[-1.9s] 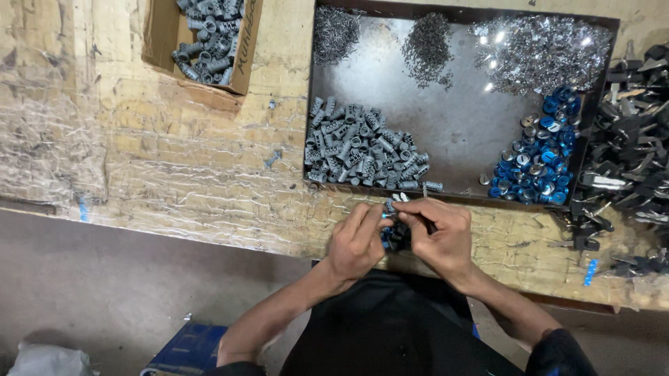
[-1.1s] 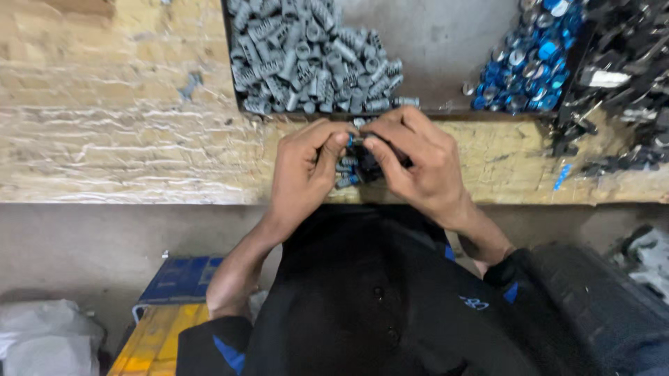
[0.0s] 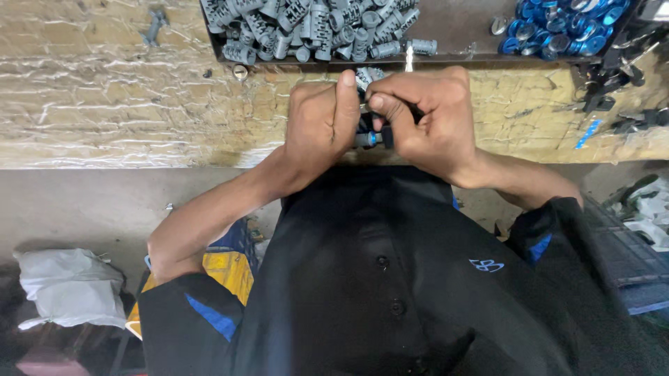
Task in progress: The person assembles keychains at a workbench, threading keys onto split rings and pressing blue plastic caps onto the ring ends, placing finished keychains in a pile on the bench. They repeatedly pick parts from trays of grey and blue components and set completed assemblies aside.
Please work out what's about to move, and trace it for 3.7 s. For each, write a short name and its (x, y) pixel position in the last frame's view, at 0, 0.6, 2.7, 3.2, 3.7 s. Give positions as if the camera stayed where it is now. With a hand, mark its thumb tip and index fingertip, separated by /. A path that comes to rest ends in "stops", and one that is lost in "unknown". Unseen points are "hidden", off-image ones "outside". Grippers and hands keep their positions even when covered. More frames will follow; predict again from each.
left hand: (354, 80)/(348, 114) (350, 99)/(346, 112) (353, 96)/(355, 97) (328, 104)/(333, 108) (371, 78)/(376, 84)

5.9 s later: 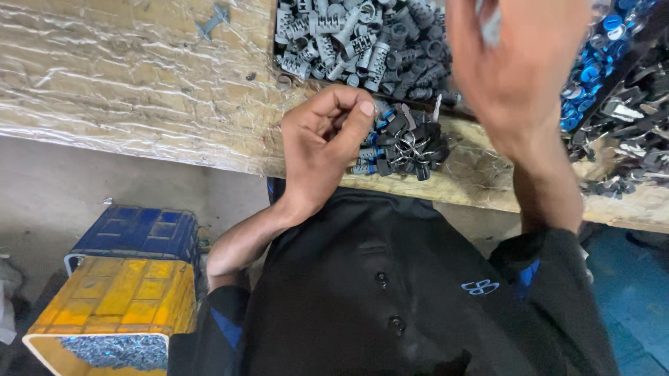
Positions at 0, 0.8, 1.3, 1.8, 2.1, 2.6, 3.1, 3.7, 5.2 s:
grey slotted lock cylinder: hidden hidden hidden hidden hidden (461, 91) (449, 119) (433, 157) (422, 169)
grey slotted lock cylinder: (450, 99) (450, 99) (450, 99) (442, 100) (445, 89) (454, 79) stops
small metal clip: hidden (410, 135) (413, 151) (397, 137) (397, 132) (386, 132) (399, 129) (429, 148) hidden
left hand: (371, 107)/(376, 111) (394, 137)/(403, 133) (408, 157)/(413, 156) (388, 134)/(394, 142) (387, 130)/(394, 140) (378, 128)/(387, 133) (390, 126)/(396, 135) (422, 148)/(424, 157) (428, 176)/(432, 154)
right hand: (458, 32)/(459, 32) (410, 142)/(422, 139) (420, 164)/(424, 154) (454, 110)/(469, 79) (457, 100)/(469, 63) (457, 102)/(474, 79) (500, 79)/(515, 47) (434, 161)/(451, 142) (415, 174)/(435, 164)

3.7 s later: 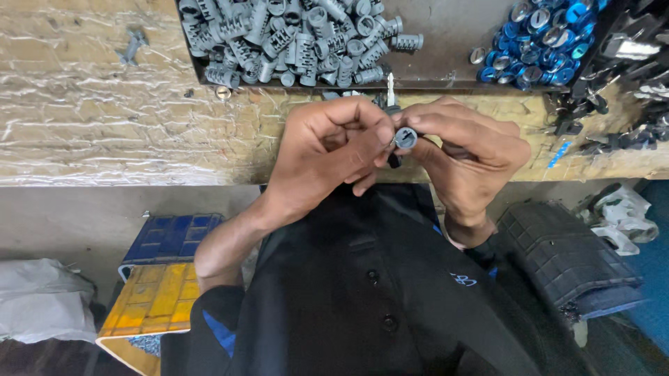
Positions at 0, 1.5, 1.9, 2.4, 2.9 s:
grey slotted lock cylinder: (406, 138) (387, 156) (352, 136) (338, 125) (363, 144)
left hand: (383, 133)/(389, 142) (394, 162)/(387, 140) (347, 126)/(352, 122) (337, 126)/(335, 119) (357, 146)/(359, 138)
right hand: (409, 141)/(420, 118) (389, 159)/(400, 148) (488, 62)/(497, 46) unknown

